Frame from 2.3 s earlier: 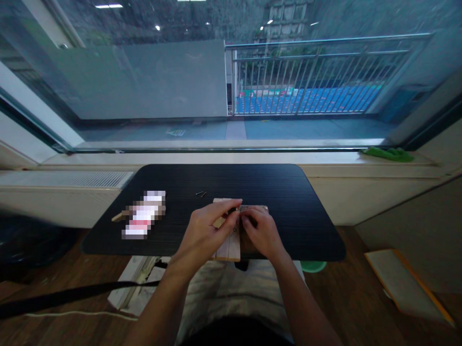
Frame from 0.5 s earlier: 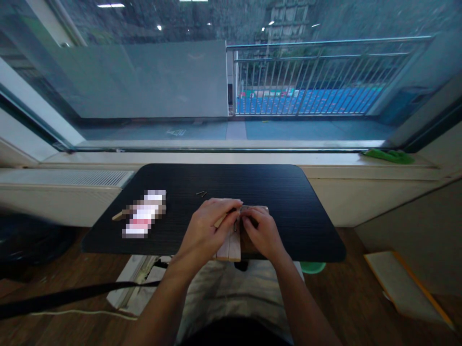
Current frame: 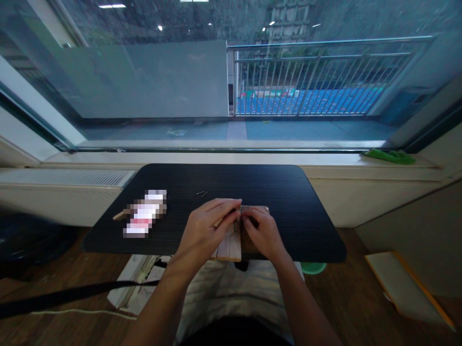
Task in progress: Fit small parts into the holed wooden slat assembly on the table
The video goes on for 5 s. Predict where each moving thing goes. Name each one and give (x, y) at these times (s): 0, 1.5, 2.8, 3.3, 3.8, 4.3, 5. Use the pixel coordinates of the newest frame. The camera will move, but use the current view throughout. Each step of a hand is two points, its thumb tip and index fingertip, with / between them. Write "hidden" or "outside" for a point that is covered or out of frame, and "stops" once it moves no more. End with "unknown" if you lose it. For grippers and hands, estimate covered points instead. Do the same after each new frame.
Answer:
right hand: (246, 216)/(238, 217) (236, 229)/(232, 228) (237, 229)/(233, 228) (238, 229)/(234, 228) (237, 229)/(232, 229) (236, 229)/(232, 228) (244, 222)/(241, 228)

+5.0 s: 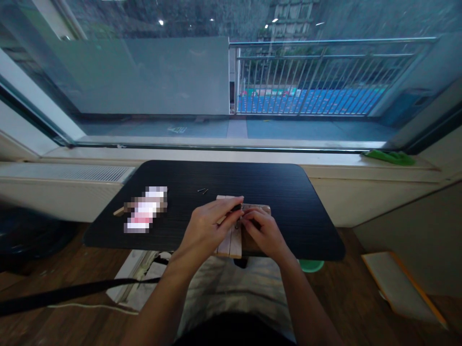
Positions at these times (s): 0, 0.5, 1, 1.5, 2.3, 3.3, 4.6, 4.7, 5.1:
right hand: (244, 220)/(241, 225) (243, 222)/(237, 222) (237, 227)/(234, 226) (236, 226)/(232, 224) (237, 226)/(233, 226) (241, 221)/(236, 224) (235, 226)/(232, 225) (236, 226)/(232, 224) (241, 221)/(239, 224)

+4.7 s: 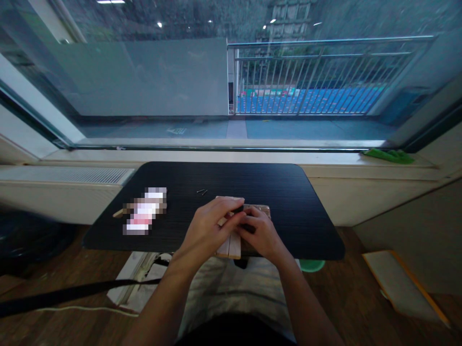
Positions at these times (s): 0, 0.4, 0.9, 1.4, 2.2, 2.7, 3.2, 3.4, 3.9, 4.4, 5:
right hand: (236, 226)/(232, 225) (241, 222)/(238, 224) (244, 232)/(235, 219) (245, 232)/(236, 221) (241, 221)/(237, 221) (243, 226)/(235, 224) (237, 227)/(233, 227) (236, 226)/(234, 227) (237, 226)/(234, 227) (239, 226)/(236, 224) (241, 222)/(235, 224)

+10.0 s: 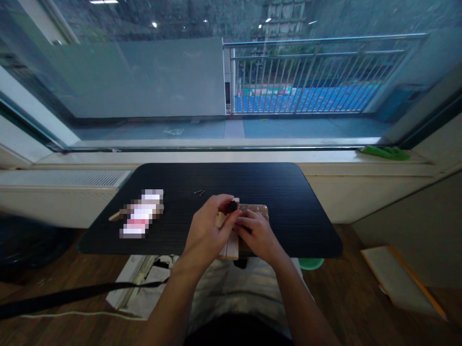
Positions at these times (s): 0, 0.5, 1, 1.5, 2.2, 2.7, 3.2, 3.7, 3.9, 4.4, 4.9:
right hand: (233, 225)/(227, 224) (240, 222)/(232, 224) (238, 224)/(232, 225) (235, 225)/(230, 227) (234, 225)/(226, 226) (234, 225)/(225, 225) (239, 219)/(232, 214) (240, 220)/(232, 220) (235, 224)/(230, 222) (234, 227)/(227, 226) (232, 226)/(225, 226)

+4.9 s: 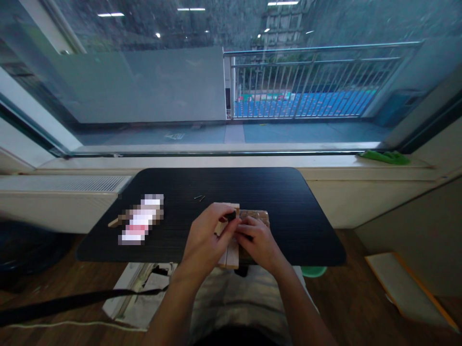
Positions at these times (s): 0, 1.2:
right hand: (233, 232)/(226, 232) (241, 224)/(237, 226)

